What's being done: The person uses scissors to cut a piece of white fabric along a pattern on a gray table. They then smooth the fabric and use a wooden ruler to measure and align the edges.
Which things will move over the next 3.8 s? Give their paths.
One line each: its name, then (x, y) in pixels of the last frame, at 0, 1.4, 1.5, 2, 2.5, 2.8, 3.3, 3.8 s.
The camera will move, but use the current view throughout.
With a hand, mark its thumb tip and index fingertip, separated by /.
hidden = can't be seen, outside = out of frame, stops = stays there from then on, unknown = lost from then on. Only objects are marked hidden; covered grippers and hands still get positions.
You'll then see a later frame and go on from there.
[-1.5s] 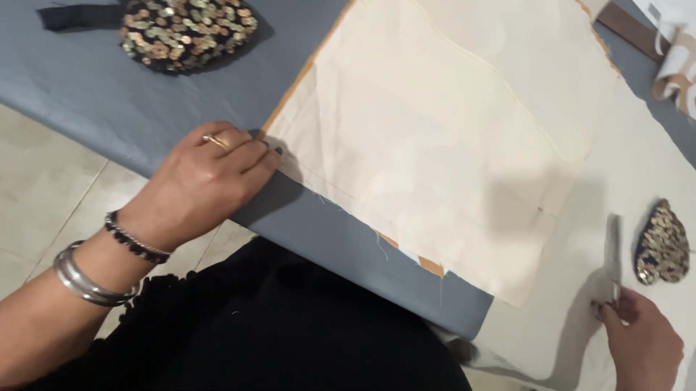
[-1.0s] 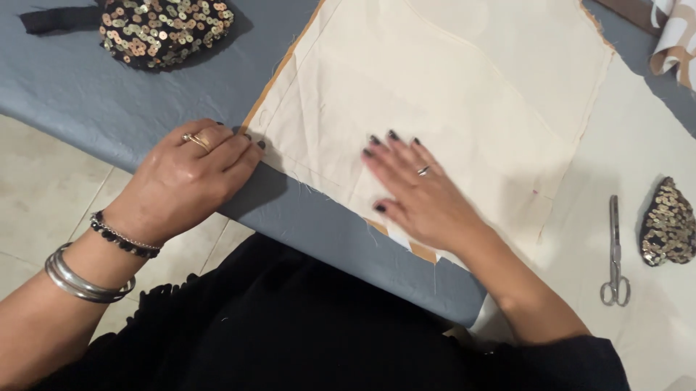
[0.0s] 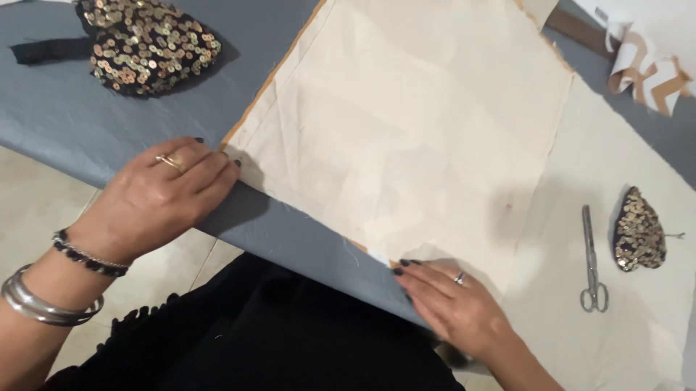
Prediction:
left hand: (217, 167)/(231, 167) (349, 252)/(355, 174) (352, 257)/(360, 186) (353, 309)/(387, 274) (348, 296)/(381, 278) (349, 299)/(379, 283) (282, 240)/(252, 163) (227, 188)/(193, 159)
right hand: (410, 297)/(398, 279) (381, 326)/(362, 278) (386, 327)/(371, 289) (415, 307)/(413, 284) (464, 331)/(448, 313) (358, 231)/(334, 200) (301, 209)/(295, 150) (290, 313)/(263, 243)

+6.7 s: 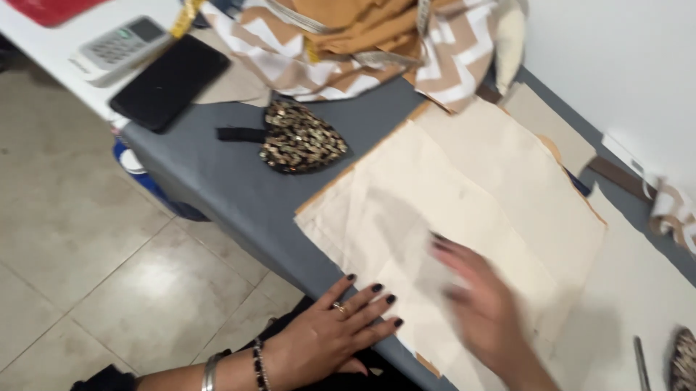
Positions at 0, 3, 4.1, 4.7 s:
long wooden ruler: (622, 178) (556, 309) (379, 271) (390, 317)
left hand: (368, 371)/(400, 319) (391, 357)/(414, 343) (293, 212)/(283, 218) (327, 280)/(338, 250)
right hand: (461, 292)/(450, 250) outside outside/(489, 373) outside

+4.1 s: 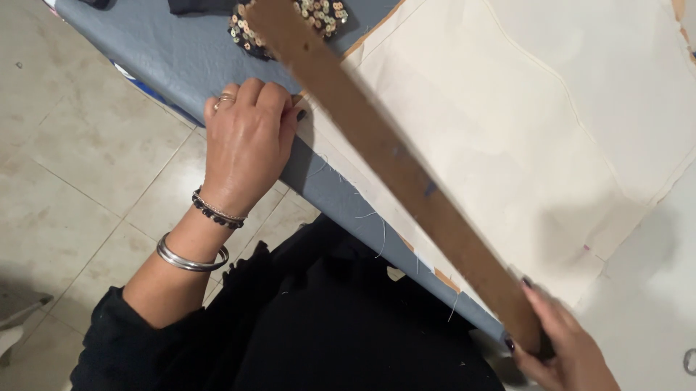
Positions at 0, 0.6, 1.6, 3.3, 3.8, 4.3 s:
long wooden ruler: (402, 179) (407, 233) (400, 244) (400, 251) (422, 258) (404, 247)
left hand: (290, 107)/(277, 115) (333, 191)/(344, 154) (341, 204)/(346, 171) (346, 207)/(345, 171) (344, 188)/(344, 161) (337, 193)/(334, 158)
right hand: (518, 352)/(523, 288) (537, 382)/(525, 328) (524, 375)/(518, 337) (520, 370)/(521, 365) unknown

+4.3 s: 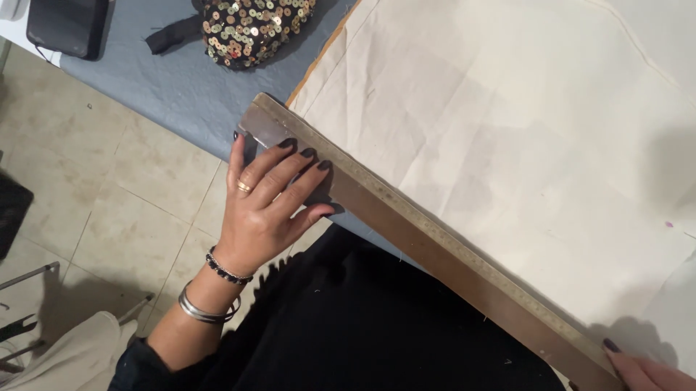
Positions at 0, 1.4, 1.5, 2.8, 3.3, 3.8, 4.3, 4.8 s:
long wooden ruler: (430, 243) (392, 245) (399, 247) (427, 258) (425, 255) (432, 246) (396, 243) (411, 255)
left hand: (335, 206)/(323, 171) (256, 188)/(262, 186) (256, 197)/(263, 188) (329, 207)/(319, 178) (325, 207)/(317, 177) (326, 208)/(319, 180) (326, 211)/(318, 181) (316, 212)/(312, 179)
right hand: (616, 376)/(601, 350) outside/(647, 382) outside/(651, 378) unknown

